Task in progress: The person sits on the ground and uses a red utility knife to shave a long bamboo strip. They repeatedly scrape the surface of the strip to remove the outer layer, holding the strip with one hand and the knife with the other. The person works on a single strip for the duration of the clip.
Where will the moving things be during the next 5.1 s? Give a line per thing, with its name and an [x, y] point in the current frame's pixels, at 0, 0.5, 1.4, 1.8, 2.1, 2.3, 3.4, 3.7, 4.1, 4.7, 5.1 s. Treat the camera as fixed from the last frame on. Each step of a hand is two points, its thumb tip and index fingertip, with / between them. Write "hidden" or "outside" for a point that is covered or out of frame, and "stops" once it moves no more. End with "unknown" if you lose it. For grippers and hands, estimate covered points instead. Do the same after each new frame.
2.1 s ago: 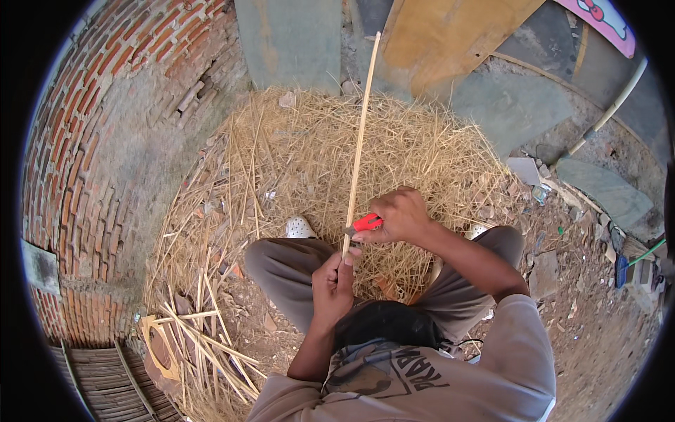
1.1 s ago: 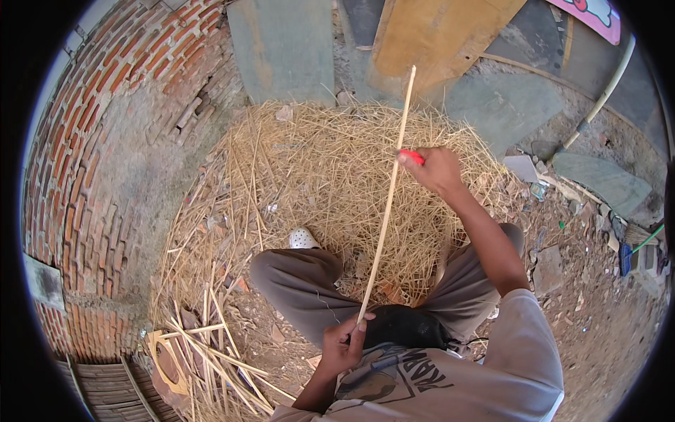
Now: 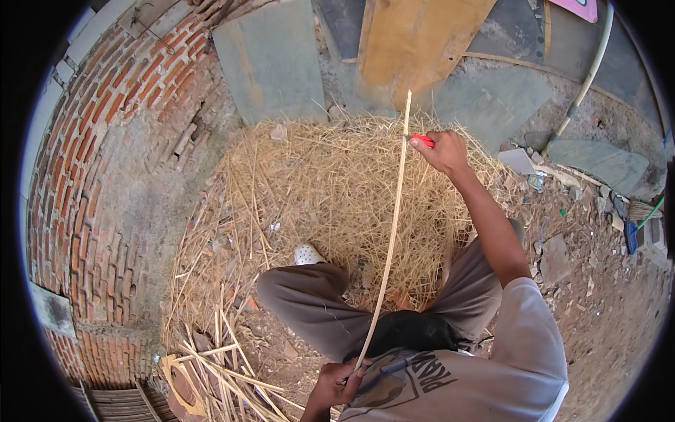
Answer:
long bamboo strip: [394, 227] [399, 227] [363, 230] [372, 246] [368, 248] [367, 246] [356, 244] [360, 245] [377, 251] [365, 246] [381, 250]
red utility knife: [424, 140] [434, 134] [386, 199] [390, 186] [387, 202] [382, 203] [375, 219] [380, 207] [401, 158] [391, 179] [404, 161]
left hand: [361, 369]/[369, 364] [350, 362]/[357, 360] [369, 251]/[366, 231] [379, 272]/[378, 252] [375, 272]/[375, 253] [374, 273]/[373, 256] [357, 260]/[360, 244] [361, 261]/[362, 244] [379, 272]/[376, 251] [369, 275]/[367, 257] [381, 281]/[379, 268]
right hand: [408, 141]/[429, 148] [416, 130]/[427, 151] [374, 211]/[400, 200] [376, 195]/[406, 189] [373, 209]/[403, 199] [369, 214]/[399, 200] [366, 239]/[394, 214] [367, 226]/[396, 204] [384, 168]/[412, 162] [377, 184]/[399, 178] [387, 172]/[415, 168]

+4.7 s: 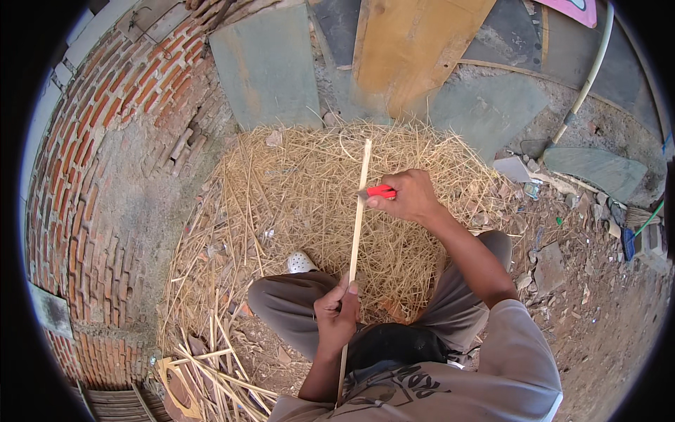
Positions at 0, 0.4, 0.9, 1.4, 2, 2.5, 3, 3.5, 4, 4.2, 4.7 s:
long bamboo strip: [353, 258] [369, 263] [384, 267] [364, 256] [390, 260] [382, 258] [352, 206] [278, 159] [353, 128] [359, 138] [346, 152]
red utility knife: [382, 192] [396, 173] [404, 166] [412, 158] [422, 149] [407, 161] [392, 173] [371, 210] [379, 188] [378, 190] [361, 236]
left hand: [356, 287]/[356, 269] [369, 294]/[367, 280] [368, 286]/[370, 285] [368, 278]/[368, 267] [390, 282]/[388, 266] [382, 285]/[386, 276] [347, 224]/[355, 216] [310, 178]/[310, 162] [374, 251]/[380, 243] [369, 250]/[379, 250] [347, 254]/[347, 255]
right hand: [367, 198]/[391, 191] [377, 185]/[407, 181] [435, 121]/[449, 140] [398, 168]/[420, 165] [404, 159]/[431, 153] [453, 118]/[456, 136] [394, 179]/[396, 165] [366, 218]/[368, 215] [360, 201]/[369, 209] [357, 200]/[369, 211] [352, 251]/[380, 230]

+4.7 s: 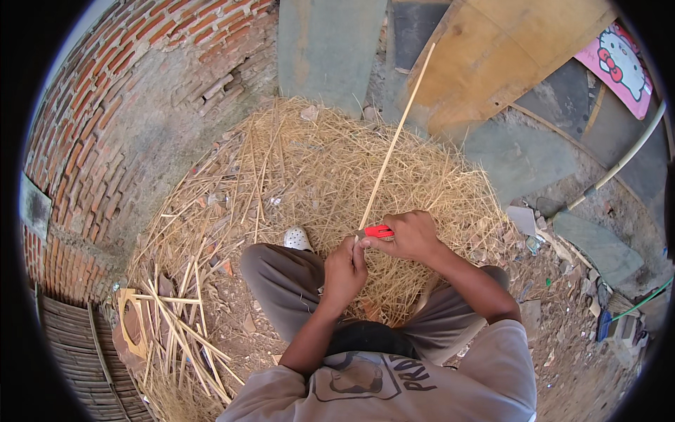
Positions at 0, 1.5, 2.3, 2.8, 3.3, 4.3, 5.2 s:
long bamboo strip: [392, 148] [400, 166] [405, 161] [418, 157] [401, 149] [402, 174] [388, 182]
red utility knife: [379, 231] [372, 237] [403, 203] [418, 189] [389, 235] [407, 201] [386, 229]
left hand: [361, 243]/[360, 244] [351, 253]/[352, 246] [361, 258]/[362, 252] [380, 254]/[388, 267] [361, 252]/[364, 261] [355, 263]/[357, 273] [346, 280]/[348, 290]
right hand: [366, 242]/[396, 231] [358, 249]/[387, 238] [387, 200]/[385, 207] [399, 190]/[400, 206] [376, 251]/[407, 237] [382, 216]/[412, 213] [375, 229]/[405, 226]

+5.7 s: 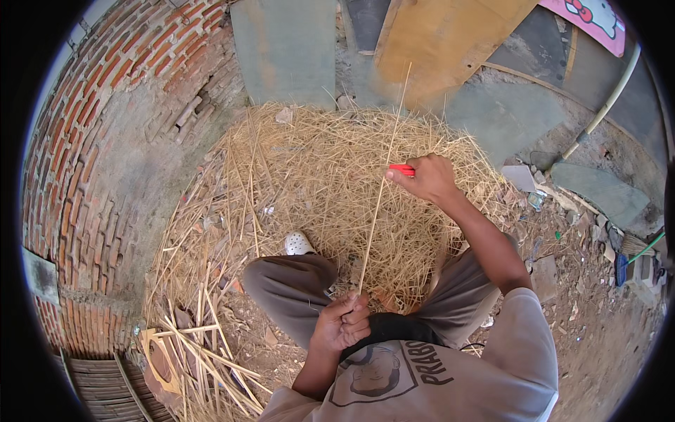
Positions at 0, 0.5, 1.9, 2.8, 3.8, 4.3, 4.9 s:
long bamboo strip: [383, 181] [412, 189] [369, 160] [360, 173] [368, 185] [366, 188] [375, 198]
red utility knife: [403, 170] hidden [368, 234] [370, 226] [383, 197] [383, 202] [393, 191]
left hand: [349, 294]/[352, 306] [348, 313]/[348, 325] [349, 260]/[356, 270] [350, 276]/[357, 288] [355, 285]/[359, 295] [350, 291]/[356, 300] [358, 311]/[359, 315]
right hand: [379, 189]/[411, 191] [442, 114]/[436, 142] [358, 250]/[389, 229] [357, 240]/[387, 227] [364, 218]/[394, 213] [365, 214]/[395, 208] [378, 195]/[407, 199]

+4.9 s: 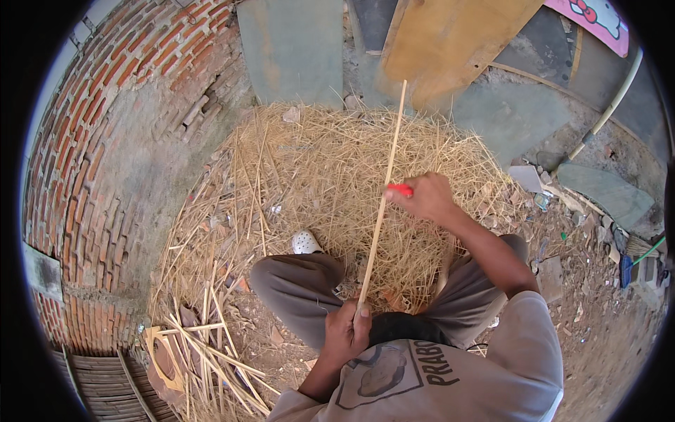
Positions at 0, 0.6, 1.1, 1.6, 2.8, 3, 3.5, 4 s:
long bamboo strip: [384, 196] [369, 152] [369, 160] [377, 161] [404, 204] [404, 194] [404, 175] [392, 182]
red utility knife: [401, 190] [382, 245] [380, 235] [391, 210] [429, 156] [424, 157] [430, 157] [421, 165]
left hand: [366, 310]/[367, 314] [352, 266]/[362, 276] [348, 262]/[351, 271] [356, 265]/[358, 277] [350, 336]/[354, 352] [349, 312]/[352, 323] [306, 265]/[313, 261] [283, 272]/[289, 269]
right hand: [386, 194]/[415, 198] [368, 259]/[398, 238] [368, 255]/[399, 230] [374, 223]/[404, 209] [411, 152]/[422, 171] [405, 157]/[408, 174] [411, 152]/[406, 169] [402, 158]/[395, 176]

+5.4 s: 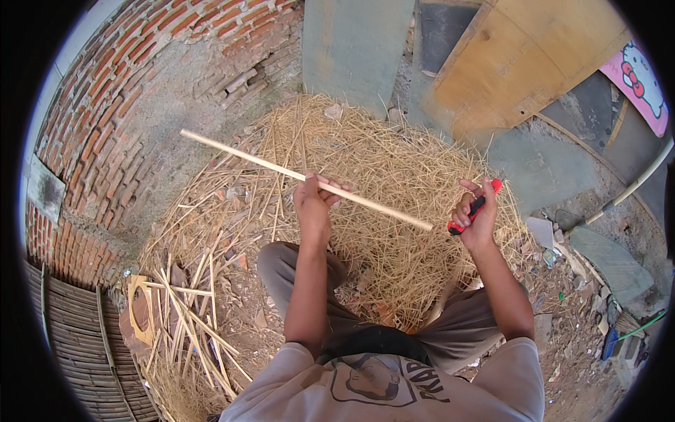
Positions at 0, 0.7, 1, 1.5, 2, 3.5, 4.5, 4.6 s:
long bamboo strip: [306, 178] [404, 238] [414, 237] [406, 209] [410, 210] [424, 248] [394, 227] [396, 229]
red utility knife: [480, 202] [448, 201] [449, 197] [439, 202] [413, 232] [489, 181] [405, 249] [418, 229]
left hand: [314, 173]/[330, 184] [397, 276]/[391, 296] [402, 287]/[401, 302] [369, 276]/[380, 266] [374, 285]/[382, 270] [347, 352]/[353, 348] [378, 257]/[393, 260] [379, 262]/[393, 264]
right hand: [484, 180]/[460, 185] [425, 202]/[428, 214] [426, 200]/[431, 213] [419, 208]/[430, 215] [396, 242]/[424, 238] [471, 173]/[478, 190] [393, 257]/[420, 248] [399, 244]/[427, 240]

